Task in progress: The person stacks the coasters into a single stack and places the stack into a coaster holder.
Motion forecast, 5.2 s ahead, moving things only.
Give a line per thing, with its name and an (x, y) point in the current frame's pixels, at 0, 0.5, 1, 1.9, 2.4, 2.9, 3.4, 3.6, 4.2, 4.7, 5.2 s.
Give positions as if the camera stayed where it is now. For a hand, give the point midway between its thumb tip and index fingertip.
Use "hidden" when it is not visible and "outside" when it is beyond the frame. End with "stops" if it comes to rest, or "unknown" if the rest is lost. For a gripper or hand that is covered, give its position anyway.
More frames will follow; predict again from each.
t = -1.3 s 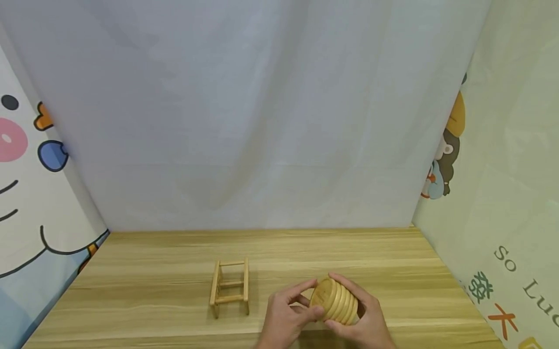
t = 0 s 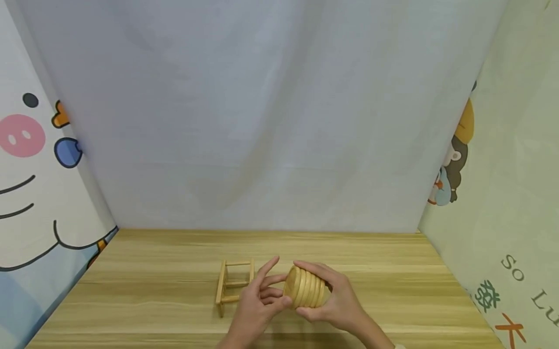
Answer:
stack of round wooden coasters: (306, 288) (283, 273) (264, 267) (237, 268) (234, 272) (234, 277) (234, 281) stops
left hand: (283, 267) (261, 255) (242, 248) (219, 249) (219, 254) (220, 258) (215, 258) stops
right hand: (290, 279) (268, 266) (250, 260) (226, 260) (224, 265) (224, 269) stops

